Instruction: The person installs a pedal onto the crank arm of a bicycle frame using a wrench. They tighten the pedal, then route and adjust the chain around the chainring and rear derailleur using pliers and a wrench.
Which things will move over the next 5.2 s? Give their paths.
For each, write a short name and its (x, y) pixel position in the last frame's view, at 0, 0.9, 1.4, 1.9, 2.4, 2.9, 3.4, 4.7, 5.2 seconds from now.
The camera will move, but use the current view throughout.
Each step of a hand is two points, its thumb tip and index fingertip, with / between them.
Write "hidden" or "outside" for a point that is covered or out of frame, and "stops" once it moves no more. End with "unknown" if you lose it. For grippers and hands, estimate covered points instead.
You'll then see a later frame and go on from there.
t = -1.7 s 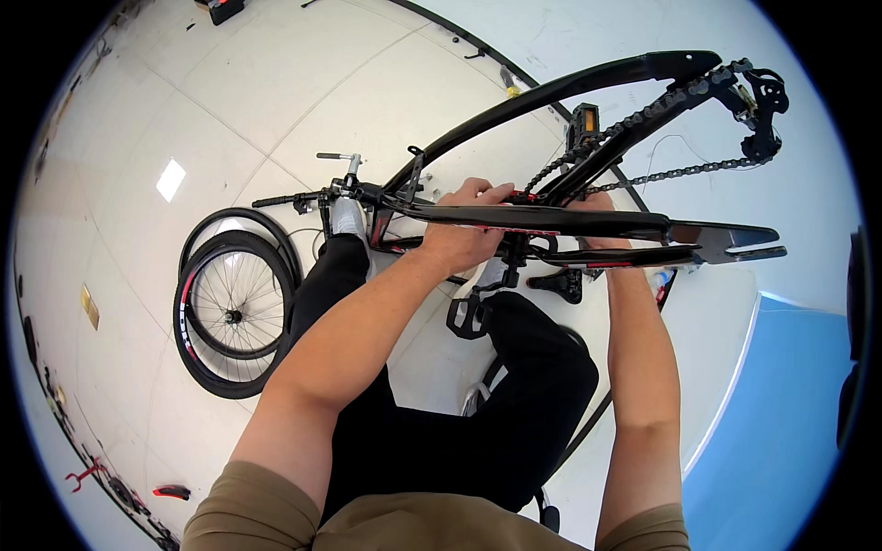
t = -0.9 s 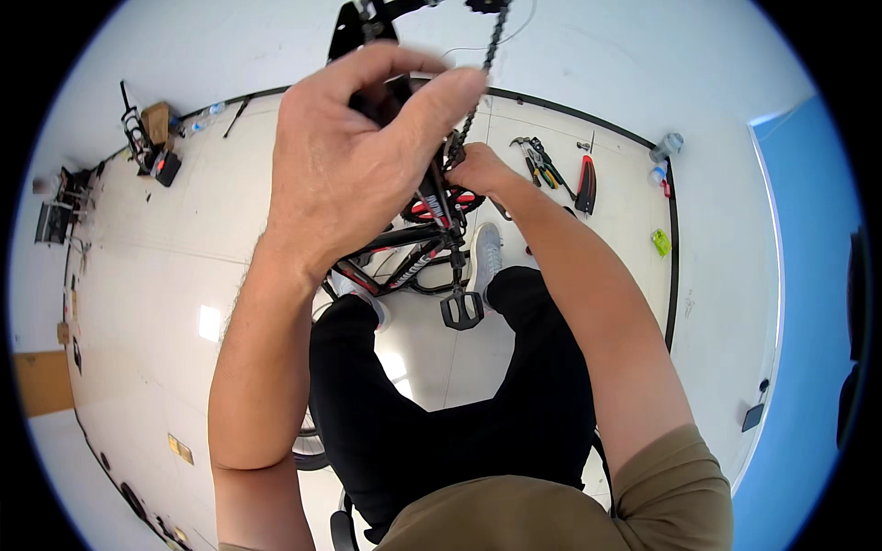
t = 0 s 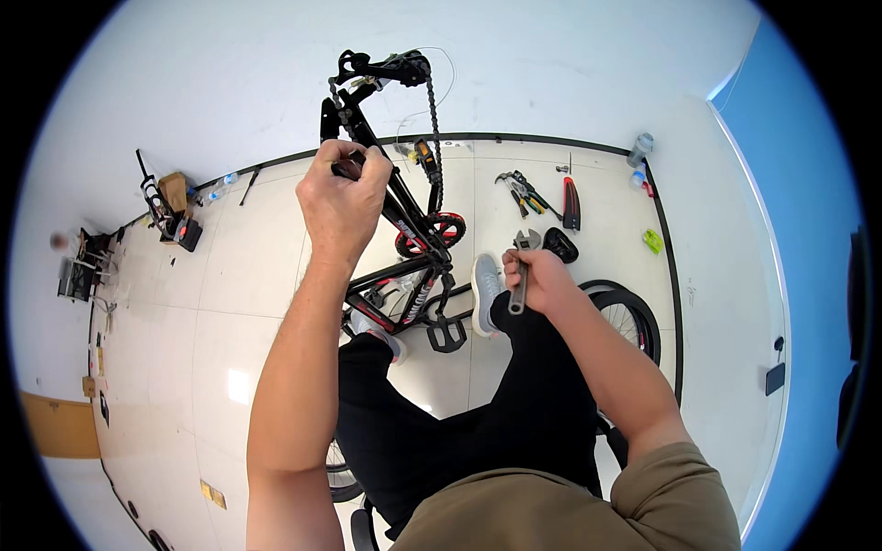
black bicycle frame: (407, 227) (416, 239) stops
adjustable wrench: (521, 271) (549, 374) (534, 386) (534, 389) (530, 390) (530, 391) hidden hidden (529, 391)
black pedal on crank arm: (445, 333) (482, 329) stops
left hand: (375, 150)/(363, 157) (327, 151)/(320, 157) (325, 149)/(316, 154) (325, 149)/(316, 155) (331, 147)/(322, 153) (336, 149)/(324, 154) stops
right hand: (515, 250)/(510, 250) (539, 362)/(536, 357) (522, 373)/(519, 369) (521, 377)/(521, 372) (519, 377)/(515, 372) (518, 379)/(512, 373) unknown

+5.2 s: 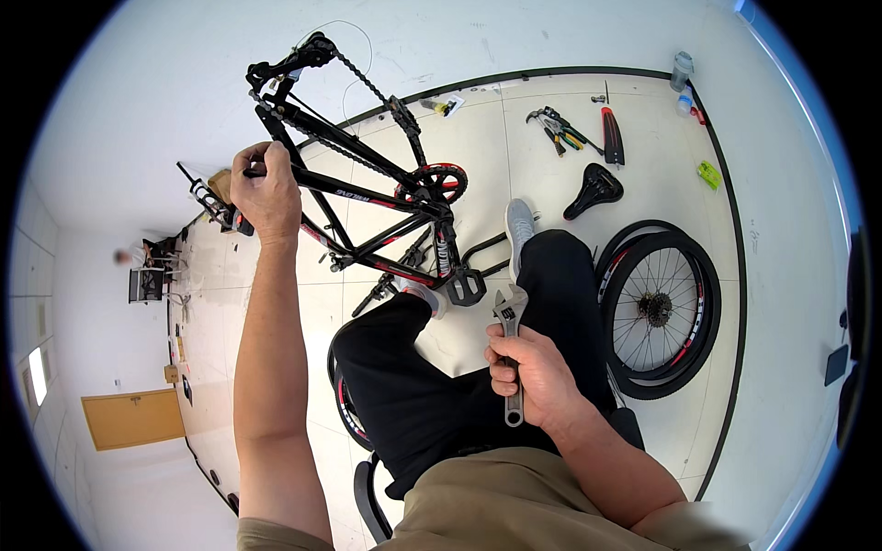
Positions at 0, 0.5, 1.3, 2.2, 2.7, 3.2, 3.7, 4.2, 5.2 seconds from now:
black bicycle frame: (383, 200) (384, 199) (382, 200) (382, 201) (382, 202) (381, 202) (382, 202) (381, 201) (372, 214)
black pedal on crank arm: (464, 285) (465, 287) (464, 286) (463, 287) (464, 287) (462, 287) (463, 287) (462, 287) (430, 294)
left hand: (278, 144)/(278, 149) (280, 141)/(280, 149) (276, 141)/(274, 145) (278, 140)/(275, 147) (277, 141)/(275, 147) (277, 141)/(275, 146) (278, 141)/(274, 146) (277, 141)/(274, 145) (295, 146)/(304, 157)
right hand: (495, 342)/(491, 335) (495, 343)/(491, 336) (494, 344)/(490, 336) (503, 329)/(491, 330) (499, 333)/(490, 340) (500, 333)/(490, 344) (500, 334)/(487, 345) (500, 333)/(486, 344) (520, 331)/(505, 333)

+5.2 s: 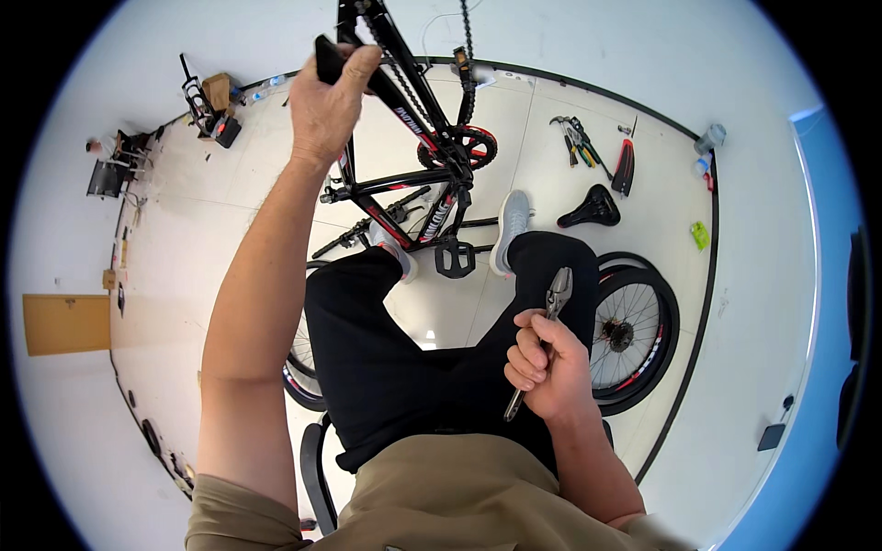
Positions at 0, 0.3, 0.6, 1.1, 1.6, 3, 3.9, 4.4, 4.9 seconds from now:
adjustable wrench: (539, 344) (527, 332) (493, 296) (477, 280) (443, 281) (456, 231) (535, 231) (552, 239) (498, 258)
black pedal on crank arm: (455, 258) (437, 255) (427, 252) (454, 256) (404, 244) (511, 195) (552, 220) (551, 216) (485, 249)
left hand: (373, 45)/(367, 64) (380, 95)/(378, 114) (384, 84)/(383, 91) (379, 86)/(376, 94) (378, 85)/(370, 105) (372, 89)/(366, 106) stops
right hand: (539, 322)/(523, 320) (519, 330)/(513, 303) (488, 304)/(487, 294) (472, 295)/(471, 287) (440, 284)/(434, 278) (453, 258)/(453, 252) (525, 238)/(518, 242) (533, 255)/(541, 245) (491, 272)/(485, 272)

